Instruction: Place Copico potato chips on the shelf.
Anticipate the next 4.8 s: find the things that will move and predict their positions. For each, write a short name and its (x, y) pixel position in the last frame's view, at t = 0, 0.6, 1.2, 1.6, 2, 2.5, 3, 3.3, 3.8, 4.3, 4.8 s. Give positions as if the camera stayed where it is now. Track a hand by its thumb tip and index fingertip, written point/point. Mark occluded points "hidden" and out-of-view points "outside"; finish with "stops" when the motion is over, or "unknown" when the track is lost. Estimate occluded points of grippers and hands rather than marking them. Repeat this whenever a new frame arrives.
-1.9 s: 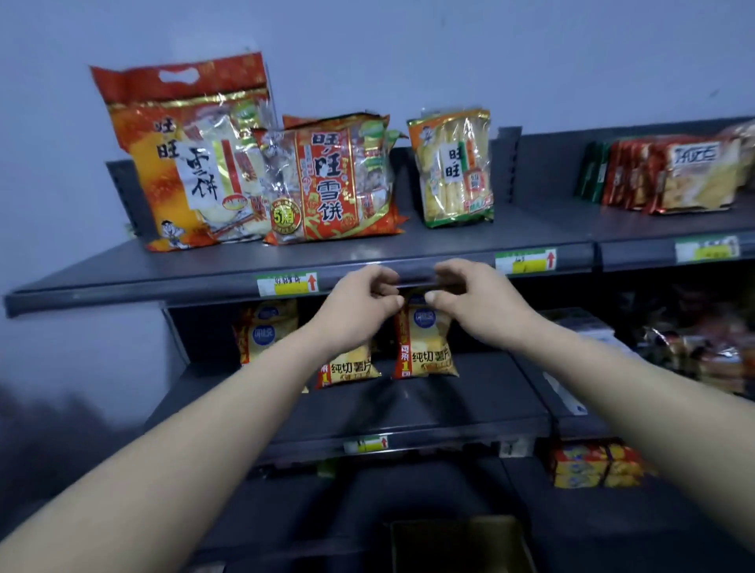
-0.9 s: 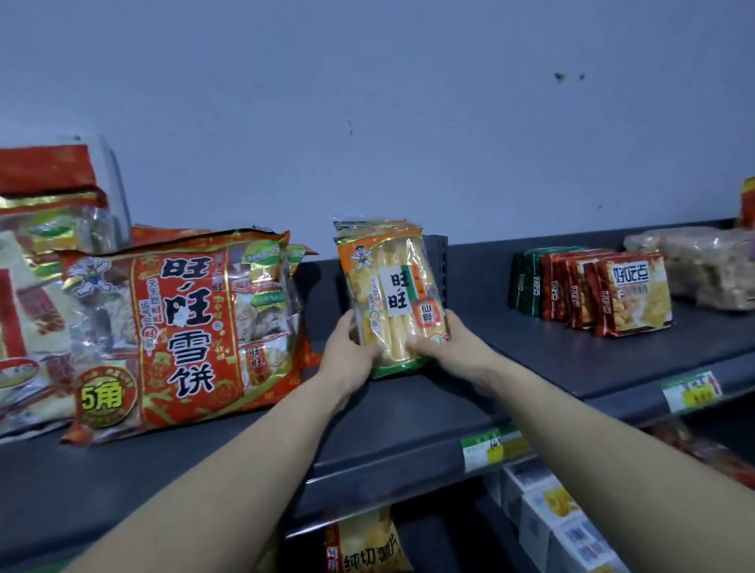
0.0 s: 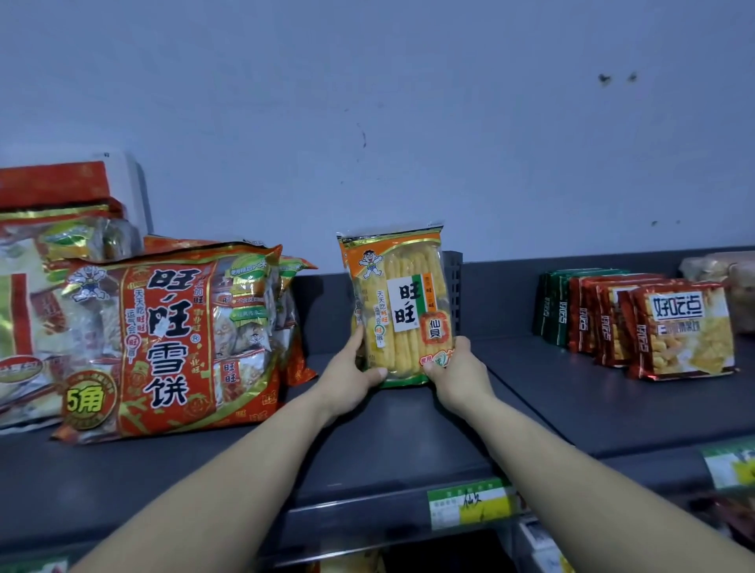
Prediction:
medium red snow cracker bag: (171, 341) (171, 341) (171, 341) (194, 336) (223, 330) (227, 330) (243, 329) stops
large orange snow cracker bag: (41, 295) (41, 295) (41, 295) (41, 295) (41, 295) (41, 295) (41, 295) (43, 298) (69, 308) (62, 310) (24, 308)
left hand: (387, 372)/(368, 316) (390, 378)/(376, 327) (172, 329)/(116, 286) (173, 383)/(143, 364) (190, 366)/(159, 344) (179, 368)/(152, 338) outside outside outside outside outside
right hand: (429, 360)/(444, 350) (433, 370)/(461, 347) (254, 366)/(306, 324) (217, 390)/(286, 335) (269, 373)/(307, 343) (280, 385)/(312, 360) (47, 388)/(97, 343) outside/(11, 360) (18, 386)/(92, 358) (20, 405)/(81, 367) (32, 390)/(101, 346)

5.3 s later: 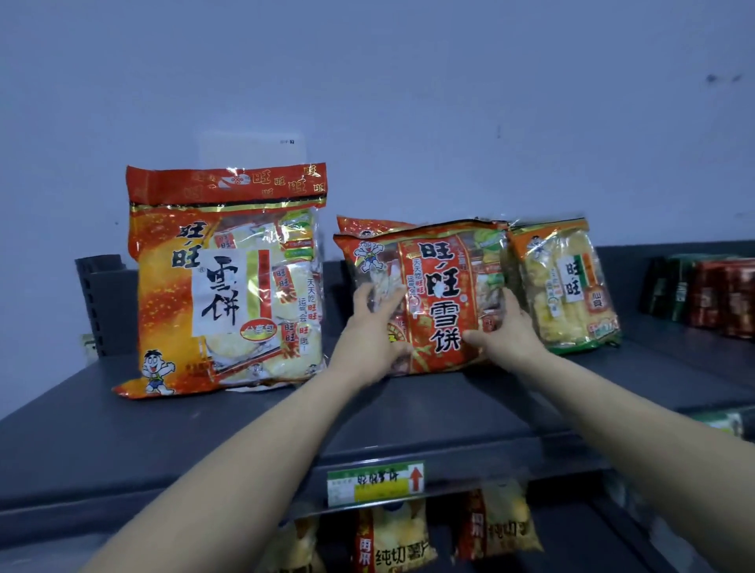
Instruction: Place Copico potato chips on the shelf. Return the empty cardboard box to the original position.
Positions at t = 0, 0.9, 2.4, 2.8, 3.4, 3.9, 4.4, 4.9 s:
left hand: (411, 345)/(403, 284) (540, 325)/(528, 285) (452, 321)/(415, 270) (445, 332)/(412, 276) (518, 360)/(495, 317) (562, 410)/(544, 366) outside outside
right hand: (456, 332)/(501, 285) (597, 315)/(643, 295) (493, 356)/(484, 311) (506, 354)/(496, 315) (547, 377)/(526, 349) (612, 425)/(584, 388) outside outside

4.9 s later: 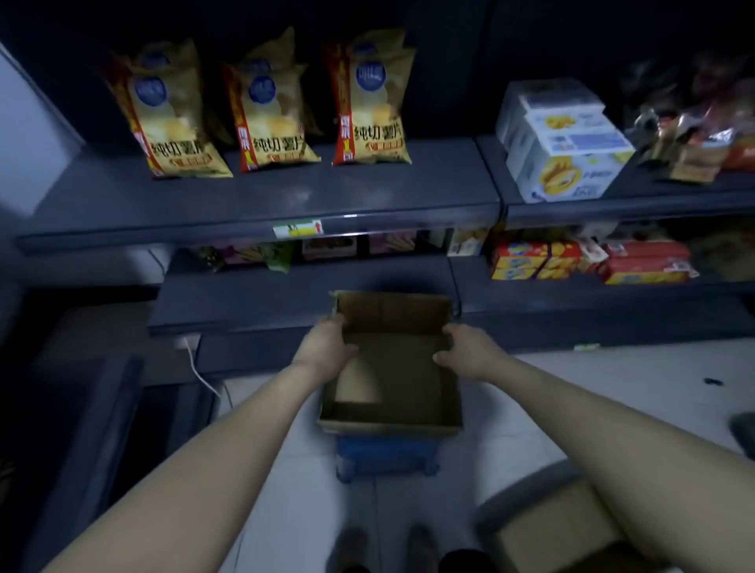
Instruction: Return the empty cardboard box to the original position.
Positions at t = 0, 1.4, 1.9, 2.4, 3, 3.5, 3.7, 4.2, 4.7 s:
square open cardboard box: (393, 364) (447, 354) (704, 535) hidden hidden hidden hidden hidden hidden
left hand: (357, 345)/(347, 323) (376, 335)/(381, 315) (607, 419)/(606, 381) outside unknown
right hand: (433, 353)/(447, 323) (524, 390)/(521, 375) outside unknown

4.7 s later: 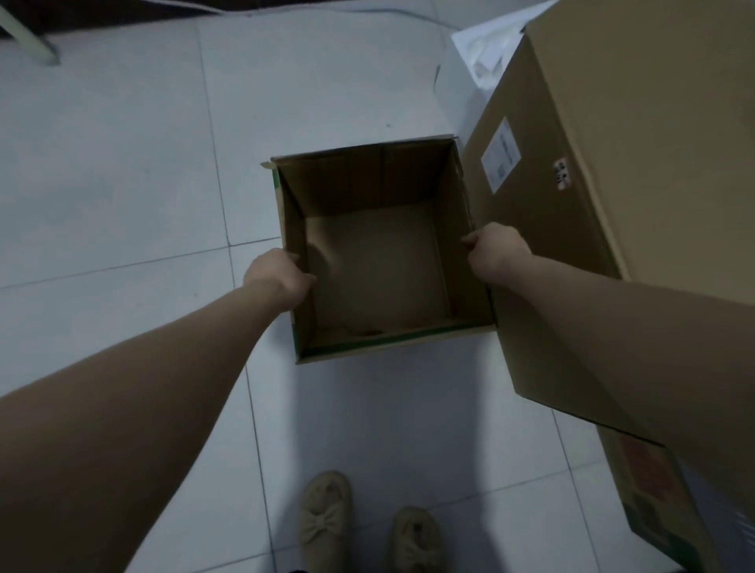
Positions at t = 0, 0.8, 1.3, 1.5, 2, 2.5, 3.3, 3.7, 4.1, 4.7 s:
square open cardboard box: (380, 250) (385, 266) stops
left hand: (313, 271)/(298, 263) (226, 75)/(224, 76) unknown
right hand: (480, 252)/(467, 236) (407, 28)/outside unknown

